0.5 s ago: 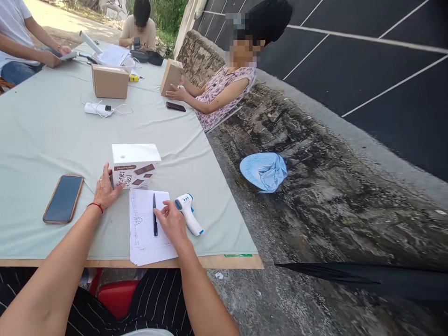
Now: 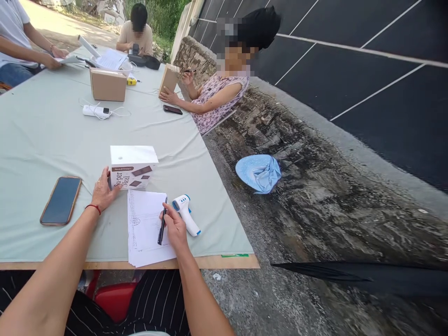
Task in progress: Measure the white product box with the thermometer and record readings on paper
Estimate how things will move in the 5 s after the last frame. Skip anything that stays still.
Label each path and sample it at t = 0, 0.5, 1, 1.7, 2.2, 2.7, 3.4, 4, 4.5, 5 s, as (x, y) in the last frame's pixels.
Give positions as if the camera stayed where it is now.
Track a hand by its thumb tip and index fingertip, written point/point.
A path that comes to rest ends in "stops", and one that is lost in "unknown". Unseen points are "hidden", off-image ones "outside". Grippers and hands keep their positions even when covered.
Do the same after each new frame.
black pen: (162, 222) (162, 235) (179, 236) (170, 234) stops
right hand: (164, 215)/(160, 205) (159, 228)/(164, 222) (157, 228)/(155, 225) (147, 230)/(147, 232) stops

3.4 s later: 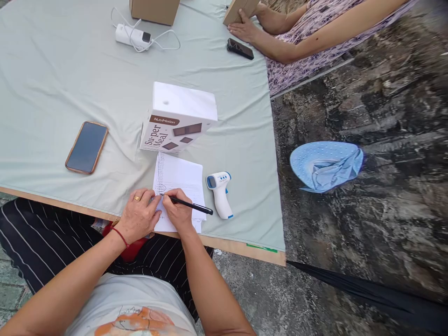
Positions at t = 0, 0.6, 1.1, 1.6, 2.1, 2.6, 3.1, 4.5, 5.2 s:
white Super Meal product box: (178, 118) (178, 118) (178, 118) (178, 118) (178, 118) (178, 118) hidden (164, 110) (151, 101)
white and blue infrared thermometer: (220, 192) (220, 192) (220, 192) (220, 192) (220, 192) (221, 181) (220, 178) (189, 120) (224, 187)
black pen: (187, 203) (189, 204) (191, 206) (189, 204) (180, 204) (186, 188) stops
left hand: (158, 209)/(161, 197) (159, 209)/(161, 197) (158, 209)/(161, 198) (158, 209)/(162, 197) (157, 209)/(161, 200) (148, 191)/(151, 184) unknown
right hand: (166, 196)/(165, 198) (168, 196)/(167, 197) (169, 196)/(168, 198) (169, 196)/(168, 198) (181, 190)/(177, 181) (203, 188)/(205, 174) (210, 185)/(213, 181) (179, 127)/(169, 132) (214, 192)/(203, 192)

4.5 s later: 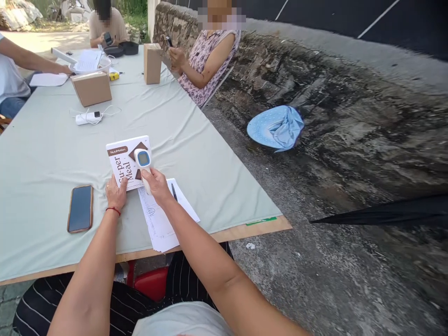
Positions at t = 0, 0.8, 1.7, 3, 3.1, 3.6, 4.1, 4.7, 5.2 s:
white Super Meal product box: (130, 162) (121, 159) (117, 171) stops
white and blue infrared thermometer: (143, 165) (187, 198) (203, 191) (205, 201) stops
black pen: (174, 192) (174, 192) (174, 192) (197, 233) (197, 234) (198, 228) (174, 181) (166, 188) (161, 179)
stack of white paper sheets: (167, 216) (167, 216) (167, 216) (169, 216) (169, 215) (169, 214) (168, 215) (171, 216) (167, 205)
left hand: (126, 177)/(123, 175) (124, 180)/(104, 168) (158, 218)/(150, 198) (161, 237)/(152, 196) (161, 237)/(151, 196) (156, 223)/(147, 197) (152, 217)/(147, 204) (153, 218)/(149, 204) (134, 191)/(134, 178)
right hand: (142, 170)/(139, 174) (185, 203)/(183, 206) (201, 196)/(209, 194) (184, 236)/(191, 224) (183, 239)/(191, 226) (183, 233)/(190, 217) (167, 179)/(166, 175) (167, 190)/(162, 186) (163, 182)/(156, 178)

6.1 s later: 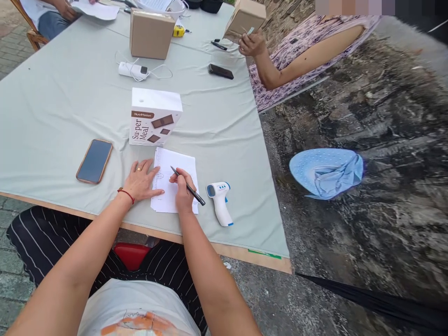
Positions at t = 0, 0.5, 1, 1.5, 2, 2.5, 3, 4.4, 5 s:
black pen: (188, 186) (192, 190) (197, 186) (198, 188) (184, 184) (180, 185) stops
left hand: (163, 193)/(160, 169) (162, 193)/(160, 169) (165, 196)/(160, 164) (160, 184)/(159, 170) (160, 185)/(160, 170) (157, 183)/(160, 171) unknown
right hand: (180, 176)/(175, 170) (178, 177)/(174, 178) (194, 178)/(194, 173) (194, 177)/(197, 168) (168, 179)/(169, 180) (165, 181)/(166, 184) stops

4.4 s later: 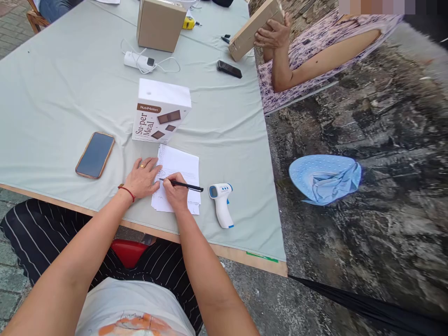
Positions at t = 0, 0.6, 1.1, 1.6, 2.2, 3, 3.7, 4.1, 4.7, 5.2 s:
white Super Meal product box: (161, 111) (161, 111) (161, 111) (161, 111) (161, 111) (161, 111) (161, 111) (161, 111) (161, 119) (160, 126)
white and blue infrared thermometer: (222, 203) (222, 203) (222, 203) (222, 203) (222, 203) (222, 203) (222, 203) (219, 193) stops
black pen: (182, 184) (183, 184) (182, 184) (182, 184) (184, 184) (184, 184) (173, 179) stops
right hand: (167, 180)/(168, 182) (168, 180)/(168, 182) (168, 180)/(168, 183) (168, 180)/(169, 183) (169, 179)/(170, 182) (169, 180)/(170, 183) (191, 182)/(186, 166) (211, 200)/(221, 199) (212, 196)/(220, 194) (212, 196)/(220, 194)

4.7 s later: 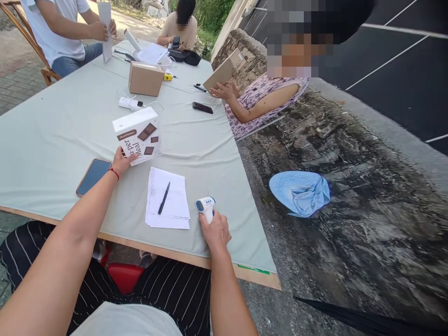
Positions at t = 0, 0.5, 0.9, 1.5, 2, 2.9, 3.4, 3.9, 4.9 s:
white Super Meal product box: (152, 149) (152, 154) (151, 156) (153, 156) (149, 153) (147, 149) (146, 148) (140, 148) (140, 148)
white and blue infrared thermometer: (206, 208) (207, 207) (188, 193) (157, 186) (157, 181) (205, 191) (202, 192) (199, 199) (202, 208)
black pen: (164, 198) (164, 198) (164, 198) (164, 198) (164, 198) (164, 198) (164, 198) (164, 198) (181, 205)
right hand: (203, 214)/(211, 211) (203, 213)/(211, 211) (183, 199)/(183, 198) (153, 188)/(152, 192) (152, 185)/(149, 190) (198, 192)/(192, 201) (194, 197)/(196, 196) (192, 203)/(201, 198) (175, 196)/(170, 191)

